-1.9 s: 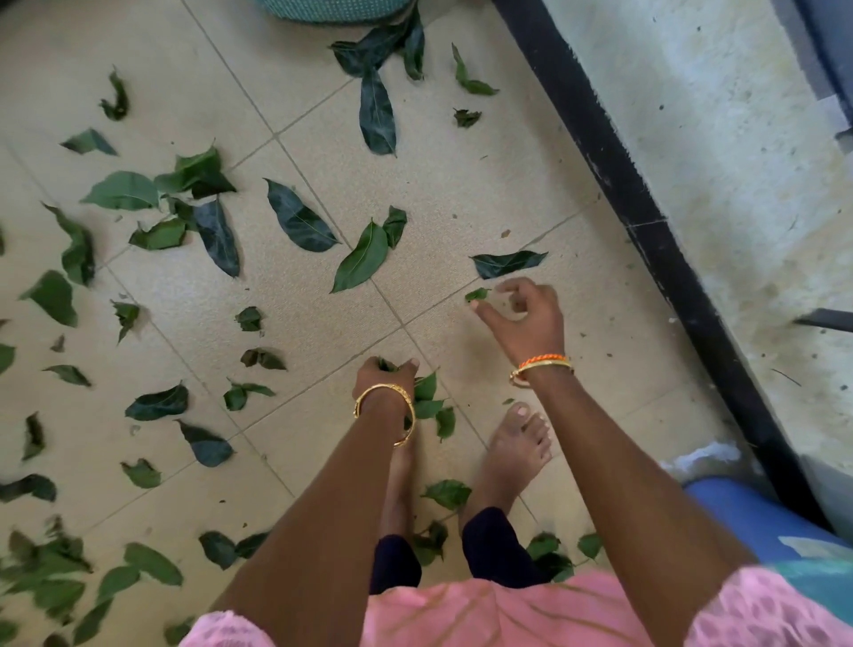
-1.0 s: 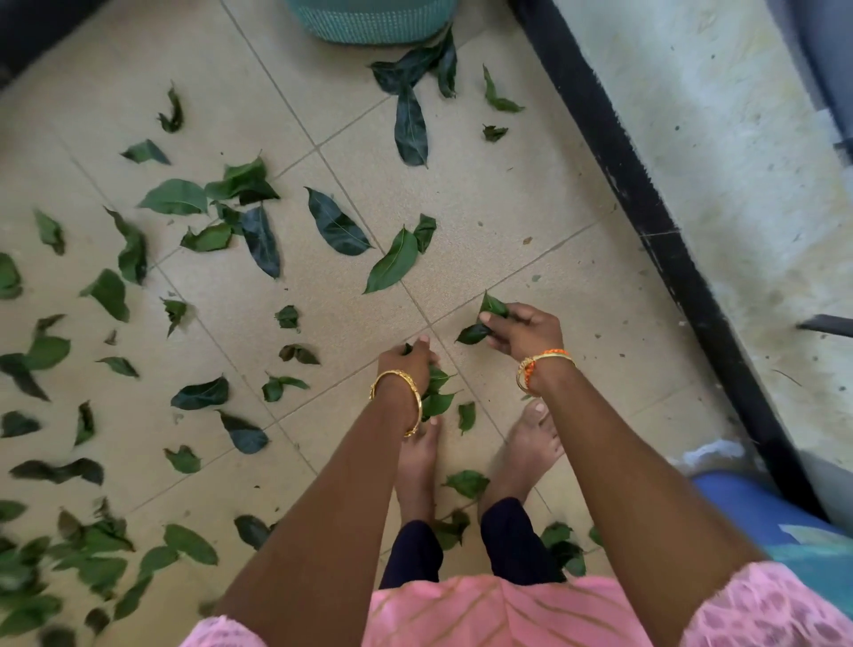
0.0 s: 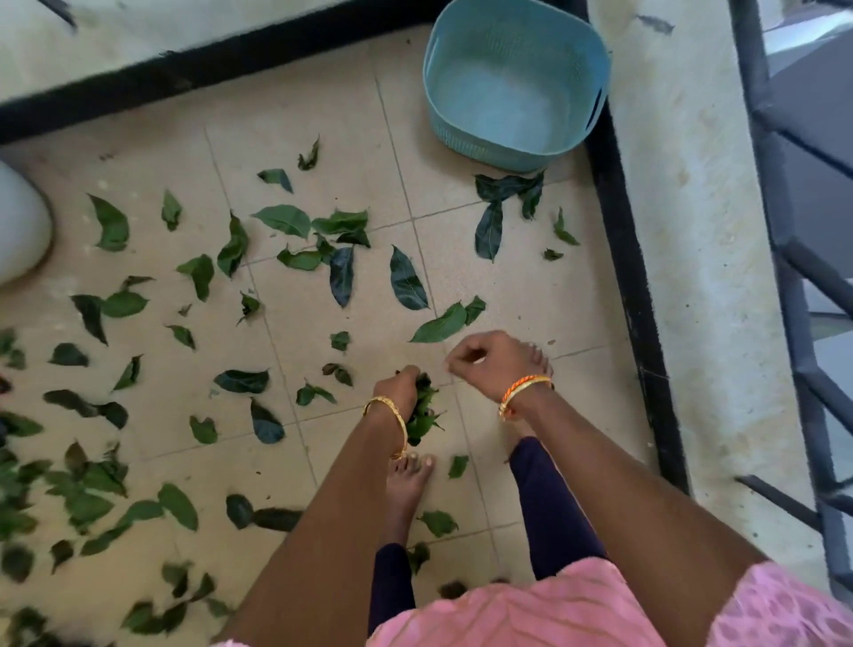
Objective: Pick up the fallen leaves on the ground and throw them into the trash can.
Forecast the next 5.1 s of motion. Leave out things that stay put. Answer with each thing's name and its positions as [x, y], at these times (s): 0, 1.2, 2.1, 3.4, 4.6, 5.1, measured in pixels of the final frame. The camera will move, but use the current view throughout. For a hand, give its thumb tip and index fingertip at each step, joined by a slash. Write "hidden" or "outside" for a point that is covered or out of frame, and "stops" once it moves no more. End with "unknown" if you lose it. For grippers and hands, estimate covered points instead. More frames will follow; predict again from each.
bunch of green leaves: [421, 411] [499, 306] [468, 299] [410, 348] [414, 390] [414, 375]
curled light green leaf: [562, 229] [519, 252] hidden hidden hidden hidden
long green leaf with small leaf: [441, 324] [441, 324] [441, 324] [441, 324] [439, 329] [432, 339]
left hand: [420, 370]/[427, 390] [498, 257]/[499, 270] [468, 272]/[463, 281] [417, 314]/[414, 325] [411, 354]/[407, 366] [407, 330]/[405, 350]
right hand: [457, 357]/[454, 353] [509, 271]/[519, 251] [533, 205]/[513, 189] [494, 263]/[485, 248] [447, 314]/[484, 290] [417, 322]/[430, 314]

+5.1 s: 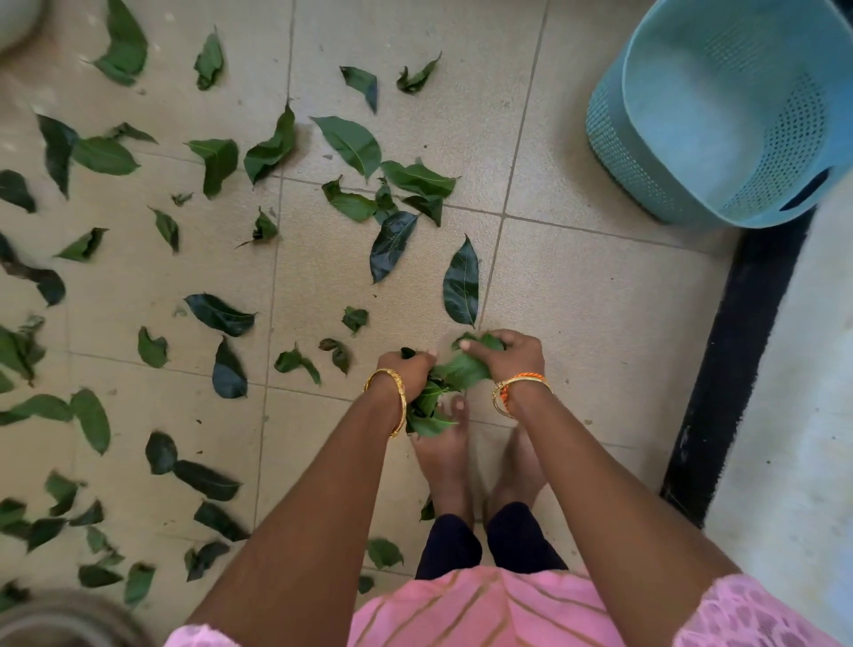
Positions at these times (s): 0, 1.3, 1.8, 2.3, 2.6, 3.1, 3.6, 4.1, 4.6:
bunch of green leaves: [429, 404] [393, 401] [372, 343] [377, 318] [377, 308] [382, 247] [357, 202] [338, 221] [346, 254]
broad dark glossy leaf: [461, 283] [431, 333] [360, 316] hidden hidden hidden hidden hidden hidden
thin twisted leaf: [417, 76] [417, 76] [417, 76] [417, 76] [417, 76] [417, 76] [417, 76] [417, 76] [369, 128]
left hand: [444, 350]/[428, 367] [386, 348]/[388, 366] [323, 284]/[341, 323] [338, 286]/[353, 297] [350, 268]/[360, 283] [335, 206]/[359, 222] [331, 146]/[352, 175] [305, 171]/[309, 210] [306, 190]/[324, 237]
right hand: [458, 342]/[474, 337] [431, 331]/[426, 321] [359, 317]/[346, 330] [413, 216]/[404, 170] [426, 183]/[413, 171] [371, 210]/[359, 203] [345, 140]/[349, 161] [366, 86]/[403, 60] [359, 130]/[347, 137]

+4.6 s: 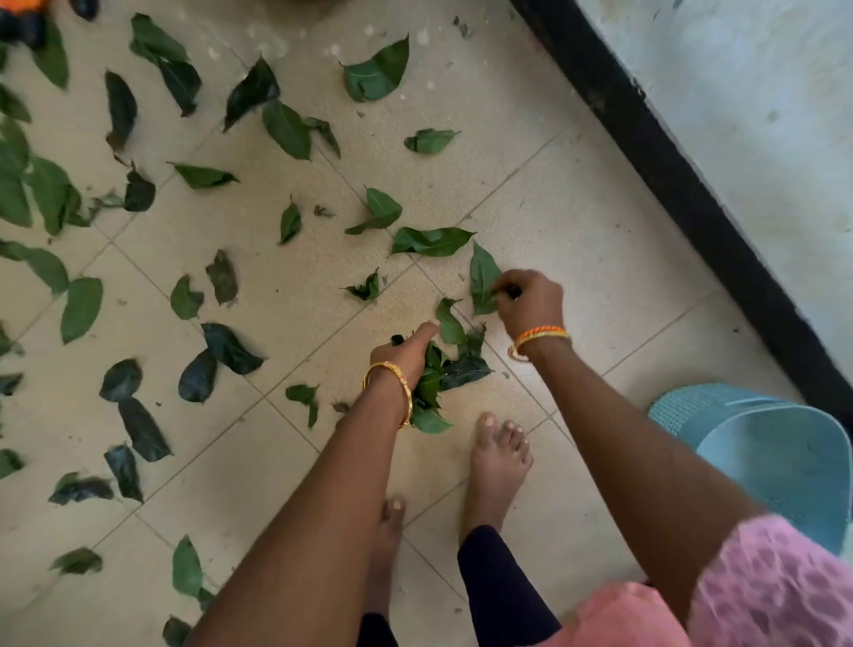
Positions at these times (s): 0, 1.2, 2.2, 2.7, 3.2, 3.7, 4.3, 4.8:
bunch of green leaves: [428, 384] [373, 400] [401, 396] [380, 413] [380, 397] [360, 411] [294, 409] hidden
dark blue-green leaf: [465, 371] [465, 371] [445, 376] [436, 379] [379, 336] [375, 336] hidden hidden
left hand: [439, 319]/[418, 347] [369, 343]/[360, 363] [382, 334]/[387, 363] [361, 363]/[367, 384] [344, 346]/[367, 363] [311, 365]/[338, 382] [12, 485]/[14, 536] unknown
right hand: [507, 293]/[492, 285] [464, 362]/[462, 270] [401, 369]/[380, 351] [452, 381]/[462, 354] [399, 333]/[397, 328] [393, 325]/[391, 322] [116, 393]/[73, 464] unknown

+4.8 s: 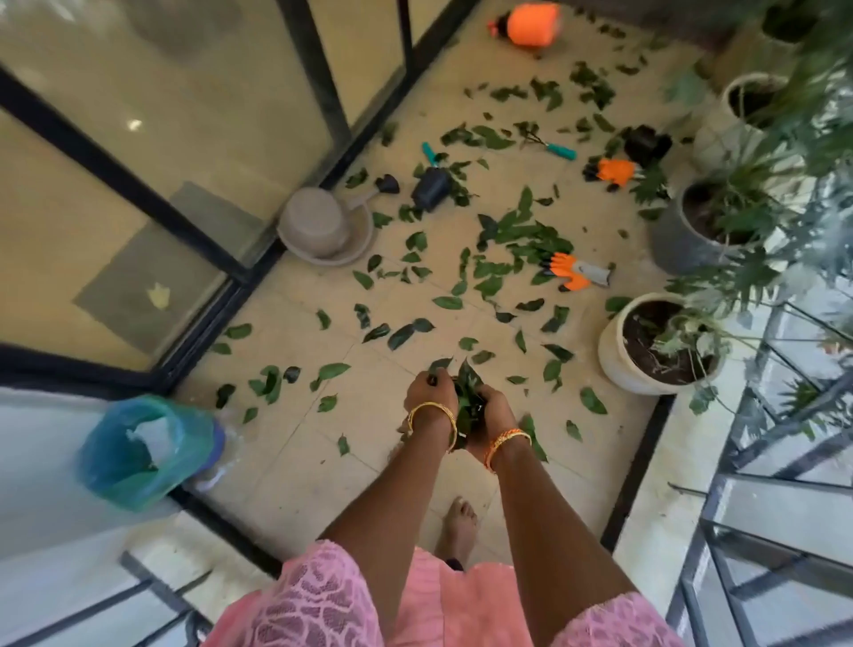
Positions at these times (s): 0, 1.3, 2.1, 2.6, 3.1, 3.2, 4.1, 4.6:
bunch of green leaves: [467, 400] [136, 448] [157, 454] stops
small handful of leaves: hidden hidden hidden [269, 433] [269, 433] [269, 433] [245, 428] hidden
left hand: [435, 370]/[440, 381] [46, 451]/[69, 449] [104, 465]/[128, 465] [171, 431]/[176, 431] [246, 450]/[249, 450] [255, 448]/[258, 447] [246, 435]/[244, 425] [241, 440]/[238, 434]
right hand: [471, 389]/[450, 393] [75, 441]/[86, 453] [135, 428]/[135, 433] [190, 408]/[188, 419] [274, 431]/[271, 428] [272, 441]/[271, 430] [249, 424]/[244, 424] [243, 410]/[238, 402]

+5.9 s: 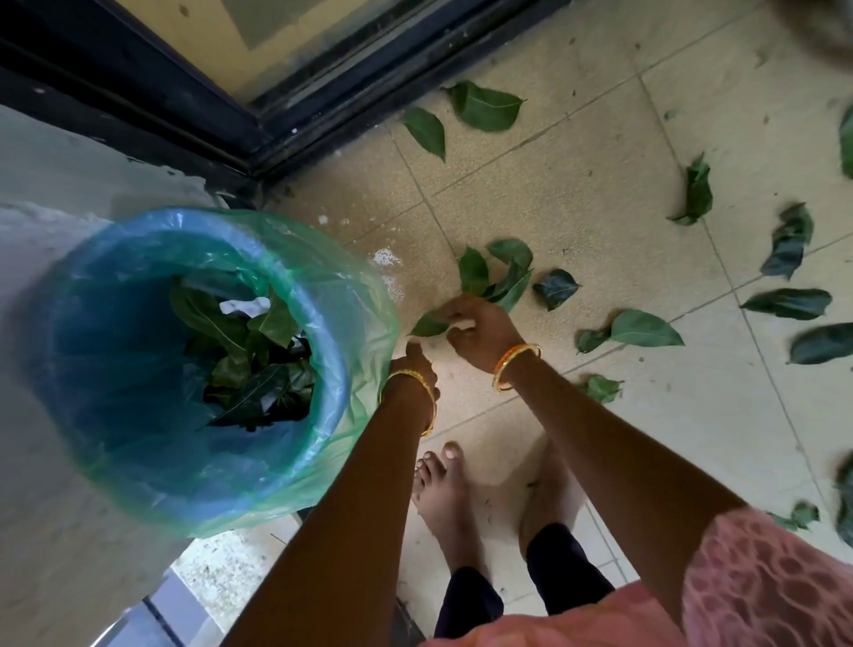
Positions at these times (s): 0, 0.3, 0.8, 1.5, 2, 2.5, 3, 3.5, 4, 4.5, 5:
small handful of leaves: hidden hidden [493, 348] [503, 348] [509, 347] [460, 412] [451, 366] [468, 344] [472, 329] [522, 318] [560, 328]
pointed green leaf: [473, 271] [473, 271] [473, 271] [493, 286] hidden hidden hidden hidden hidden hidden hidden
long green leaf: [509, 287] [509, 287] [509, 287] [507, 318] [479, 308] [479, 308] [460, 327] [492, 280] hidden hidden hidden
short dark leaf: [556, 287] [556, 287] [556, 287] [556, 287] [556, 287] [556, 287] [556, 287] [556, 287] [556, 287] [573, 300] [647, 305]
broad green leaf: [644, 328] [644, 328] [644, 328] [644, 328] [644, 328] [644, 328] [644, 328] [644, 328] [644, 328] [644, 328] [603, 327]
right hand: [450, 335]/[432, 319] [469, 355]/[452, 345] [503, 344]/[502, 328] [517, 282]/[509, 277] [506, 371]/[501, 334] [482, 373]/[466, 375] [492, 320]/[485, 313] [521, 276]/[511, 272] [525, 335]/[526, 315] [571, 320]/[561, 304] [585, 345]/[626, 311]

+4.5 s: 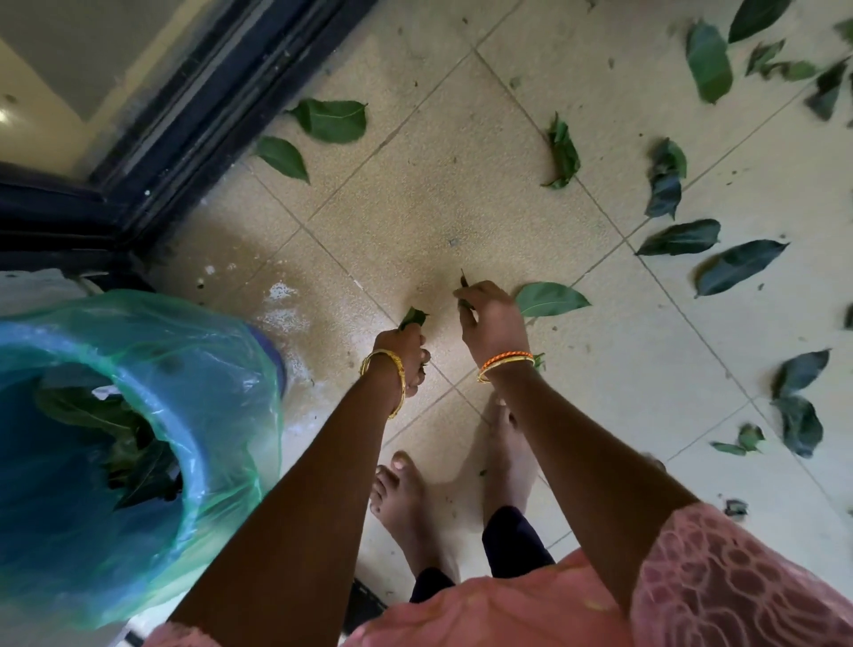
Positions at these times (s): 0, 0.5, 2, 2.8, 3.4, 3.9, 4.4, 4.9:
small handful of leaves: [413, 321] [452, 322] [460, 373] [592, 430] [729, 471] [800, 426] [760, 401] [780, 430]
short dark leaf: [465, 289] [546, 275] hidden hidden hidden hidden hidden hidden
broad green leaf: [549, 299] [515, 304] hidden hidden hidden hidden hidden hidden
crinkled green leaf: [512, 368] [512, 368] [513, 377] [636, 471] hidden hidden hidden hidden
small bent green leaf: [741, 440] [741, 440] [741, 440] [741, 440] [741, 440] [741, 440] [733, 461] hidden
left hand: [416, 334]/[427, 343] [452, 332]/[458, 349] [457, 369]/[469, 371] [603, 412]/[592, 426] [774, 440]/[719, 461] [827, 409]/[802, 418] [778, 414]/[755, 407] [801, 438]/[779, 429]
right hand: [472, 308]/[460, 294] [496, 327]/[529, 284] [510, 393]/[521, 360] [649, 492]/[647, 472] [734, 472]/[755, 475] [757, 462]/[780, 440] [728, 463]/[731, 455] [732, 506]/[731, 499]

